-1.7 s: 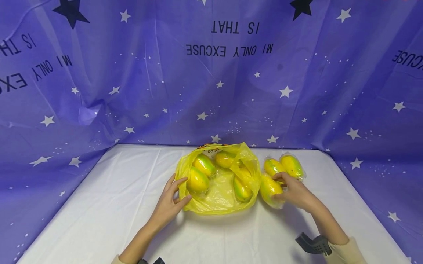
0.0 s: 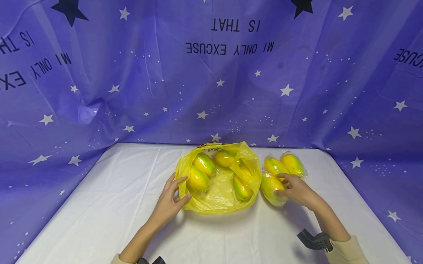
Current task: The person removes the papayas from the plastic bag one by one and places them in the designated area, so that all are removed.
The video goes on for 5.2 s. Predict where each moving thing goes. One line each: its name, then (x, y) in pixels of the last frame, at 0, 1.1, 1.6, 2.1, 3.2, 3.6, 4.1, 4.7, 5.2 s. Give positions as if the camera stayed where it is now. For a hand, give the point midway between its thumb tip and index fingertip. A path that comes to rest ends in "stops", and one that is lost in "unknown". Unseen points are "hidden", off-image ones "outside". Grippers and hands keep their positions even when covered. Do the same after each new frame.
right hand: (275, 186) (273, 185) (271, 182) (269, 171) (223, 168) (210, 166) (202, 165) (195, 172) (193, 178)

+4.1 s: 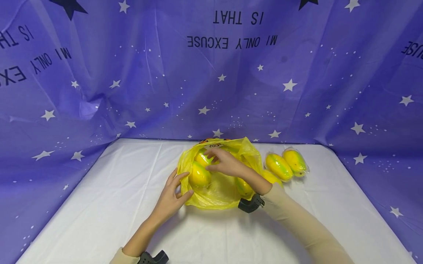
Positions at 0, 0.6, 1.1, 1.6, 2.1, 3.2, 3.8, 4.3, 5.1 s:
plastic-wrapped yellow-green papaya: (200, 176) (200, 176) (198, 176) (198, 177) (200, 178) (210, 179) (220, 172) (230, 166) (248, 166)
right hand: (203, 161) (197, 168) (195, 174) (195, 174) (198, 174) (212, 176) (223, 168) (234, 162) (253, 162)

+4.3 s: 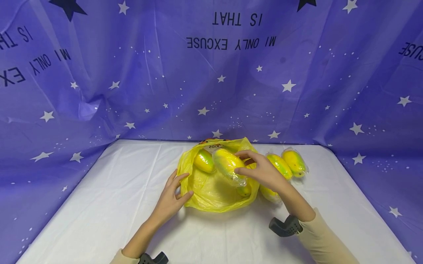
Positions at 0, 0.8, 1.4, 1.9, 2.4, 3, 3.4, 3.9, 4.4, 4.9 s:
plastic-wrapped yellow-green papaya: (229, 166) (248, 166) (262, 168) (284, 171) (294, 178) (297, 186) (296, 191) stops
right hand: (234, 163) (253, 162) (268, 164) (290, 168) (298, 175) (300, 183) (298, 187) (297, 189) (296, 189) (295, 185)

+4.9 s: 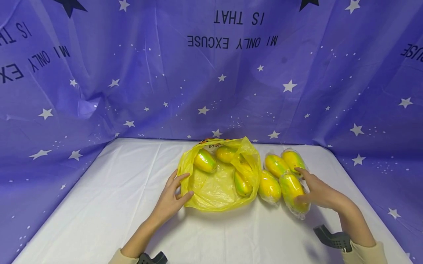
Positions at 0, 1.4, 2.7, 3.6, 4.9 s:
plastic-wrapped papaya with green stripe: (206, 161) (206, 161) (206, 161) (205, 161) (212, 170)
right hand: (294, 185) (247, 162) (211, 153) (201, 158) (209, 166)

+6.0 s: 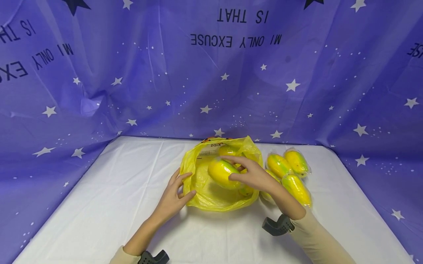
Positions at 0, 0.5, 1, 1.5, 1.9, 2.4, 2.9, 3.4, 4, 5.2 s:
plastic-wrapped papaya with green stripe: (225, 174) (231, 177) (240, 178) (249, 175) (257, 175) (273, 172) (279, 171) (286, 172) (299, 172) (319, 180)
right hand: (224, 167) (230, 169) (239, 171) (250, 169) (258, 168) (274, 165) (282, 164) (289, 164) (302, 163) (319, 173)

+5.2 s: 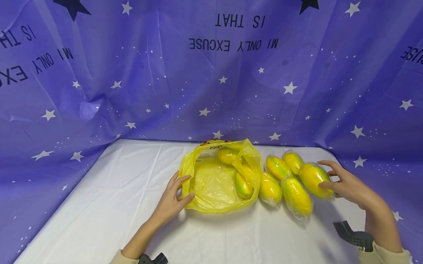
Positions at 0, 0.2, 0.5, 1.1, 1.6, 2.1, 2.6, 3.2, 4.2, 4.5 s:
plastic-wrapped papaya with green stripe: (317, 181) (318, 182) (318, 184) (317, 187) (318, 191) (316, 194) (315, 193) (316, 194) stops
right hand: (317, 174) (319, 176) (319, 178) (320, 182) (321, 185) (319, 188) (318, 187) (318, 187) (306, 168) (286, 167)

